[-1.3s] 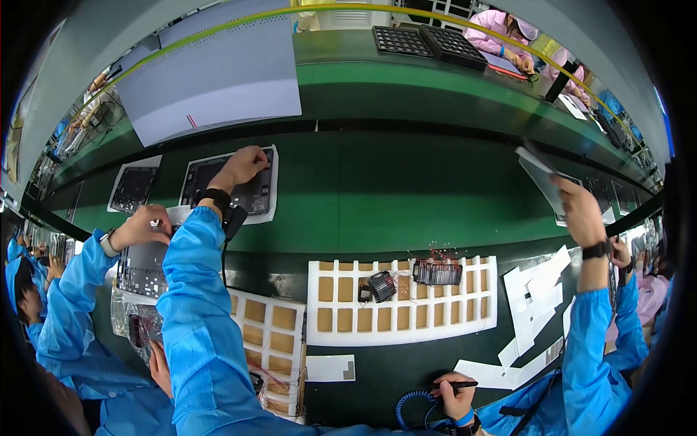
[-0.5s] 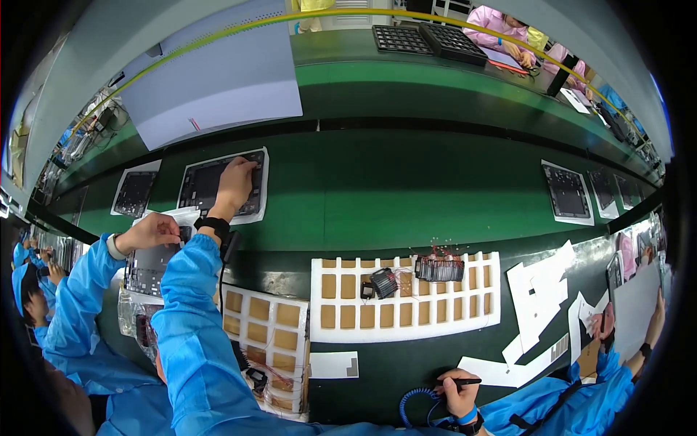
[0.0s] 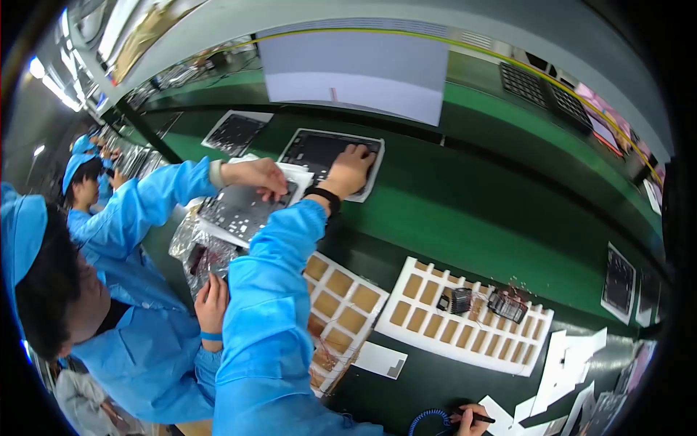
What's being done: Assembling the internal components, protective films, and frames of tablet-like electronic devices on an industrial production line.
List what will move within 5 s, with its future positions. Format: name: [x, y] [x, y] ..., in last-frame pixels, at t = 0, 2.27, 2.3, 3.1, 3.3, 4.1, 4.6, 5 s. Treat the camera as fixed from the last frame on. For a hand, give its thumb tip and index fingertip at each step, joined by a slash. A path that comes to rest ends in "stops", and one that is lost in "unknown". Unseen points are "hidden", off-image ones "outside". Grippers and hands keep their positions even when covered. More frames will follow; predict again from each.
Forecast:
black tweezers: [477, 415] [482, 400] [483, 399] [476, 394] [499, 405] hidden hidden hidden
gray tablet housing with white liner: [619, 281] [619, 281] [619, 281] [619, 281] [619, 281] [600, 268] [609, 257] outside
left hand: [359, 171]/[371, 157] [338, 174]/[322, 148] [338, 177]/[322, 149] unknown
right hand: [462, 411]/[459, 408] [477, 391]/[460, 400] [477, 391]/[460, 399] [468, 390]/[455, 394] [500, 398]/[489, 398] [572, 276]/[574, 274] [623, 290]/[629, 272] outside

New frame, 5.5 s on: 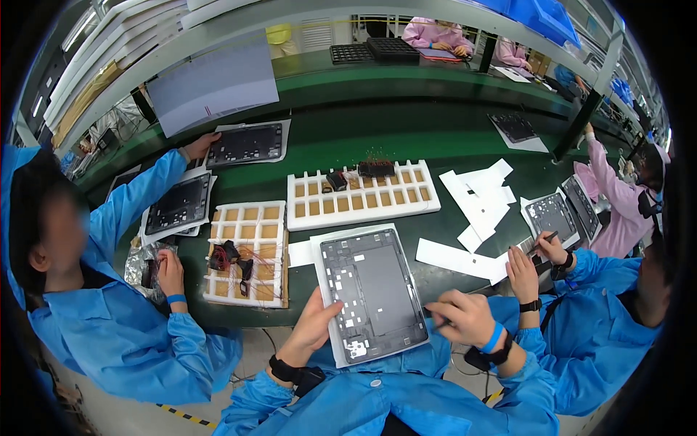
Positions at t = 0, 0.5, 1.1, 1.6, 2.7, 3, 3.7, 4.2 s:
black tweezers: [438, 318] [396, 290] [408, 284] hidden hidden [358, 267] [367, 270] [393, 272]
small black wired speaker: hidden hidden [337, 204] [348, 263] [350, 253] [345, 245] [346, 242] [347, 239]
left hand: [341, 303]/[340, 283] [323, 224]/[314, 214] [335, 212]/[334, 212] [331, 273]/[338, 269] [342, 270]/[345, 268] [339, 273]/[338, 254] [337, 276]/[341, 254] [226, 245]/[223, 243]
right hand: [435, 320]/[428, 307] [392, 287]/[388, 274] [394, 282]/[393, 270] [359, 261]/[357, 259] [374, 264]/[363, 256] [363, 255]/[358, 250] [360, 267]/[356, 249] [380, 265]/[380, 258]

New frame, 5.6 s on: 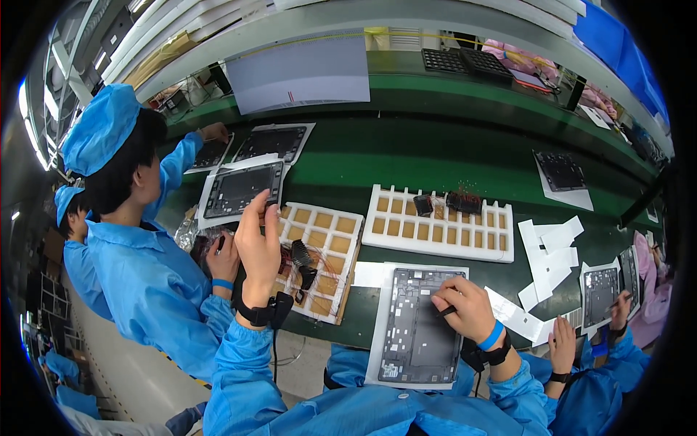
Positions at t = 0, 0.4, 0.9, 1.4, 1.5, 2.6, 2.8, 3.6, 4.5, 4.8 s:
black tweezers: [448, 311] [447, 305] [447, 299] [446, 294] [443, 299] [491, 291] [448, 244] [396, 253] [300, 190] [302, 198]
gray tablet housing with white liner: [421, 326] [421, 326] [421, 326] [421, 326] [421, 326] [424, 325] [451, 324] [435, 333] stops
small black wired speaker: [269, 207] [397, 282] [436, 306] [452, 271] [451, 270] [479, 282] stops
gray tablet housing with white liner: hidden hidden hidden hidden hidden [285, 212] [285, 212] [285, 212] [211, 209] [216, 207]
left hand: [271, 209]/[268, 195] [382, 279]/[388, 256] [411, 299]/[422, 284] [421, 292]/[428, 270] [422, 293]/[430, 271] [397, 346]/[402, 318] [425, 347]/[427, 317] [398, 313]/[390, 286] [267, 250]/[261, 235] [276, 249]/[273, 232]
right hand: [436, 301]/[440, 297] [432, 311]/[419, 296] [439, 320]/[434, 308] [453, 284]/[450, 279] [451, 286]/[450, 282] [476, 288]/[474, 286] [435, 260]/[430, 252] [388, 267]/[393, 262] [285, 202]/[293, 200] [287, 208]/[296, 205]

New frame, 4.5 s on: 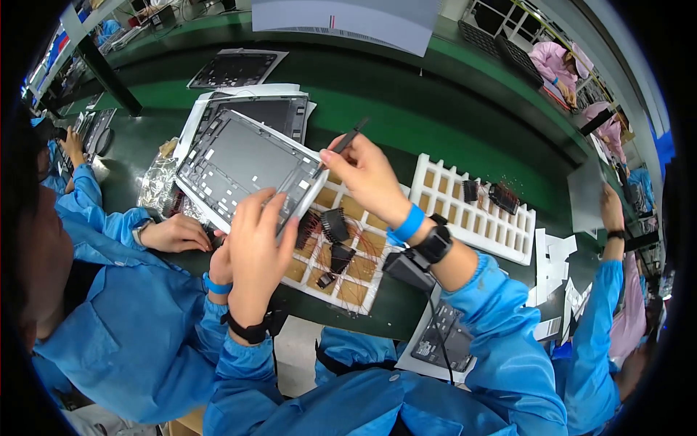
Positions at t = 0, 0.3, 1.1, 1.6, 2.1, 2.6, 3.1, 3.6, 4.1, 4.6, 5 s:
black tweezers: [344, 143] [335, 151] [327, 156] [322, 164] [351, 144] [539, 224] [475, 353] [468, 363] [502, 335] [498, 333] [517, 320]
gray tablet housing with white liner: [449, 332] [449, 332] [449, 332] [449, 332] [449, 332] [449, 332] [438, 304] [439, 327] [456, 278] [439, 122] [397, 108]
gray tablet housing with white liner: [248, 174] [234, 160] [242, 164] [242, 165] [242, 172] [256, 179] [256, 120] hidden hidden hidden hidden
left hand: [289, 221]/[283, 200] [295, 215]/[294, 193] [294, 215]/[297, 191] [296, 213]/[300, 191] [298, 210]/[299, 184] [303, 218]/[299, 189] [388, 343]/[372, 346] [409, 355]/[416, 336] [435, 221]/[434, 208] [394, 105]/[389, 96] [371, 112]/[364, 111]
right hand: [323, 156]/[329, 153] [315, 161]/[323, 158] [311, 167]/[318, 163] [309, 172]/[316, 166] [337, 150]/[341, 146] [536, 229]/[525, 225] [472, 352]/[468, 354] [453, 365]/[451, 365] [494, 336]/[484, 331] [494, 328]/[489, 327] [509, 326]/[508, 317]

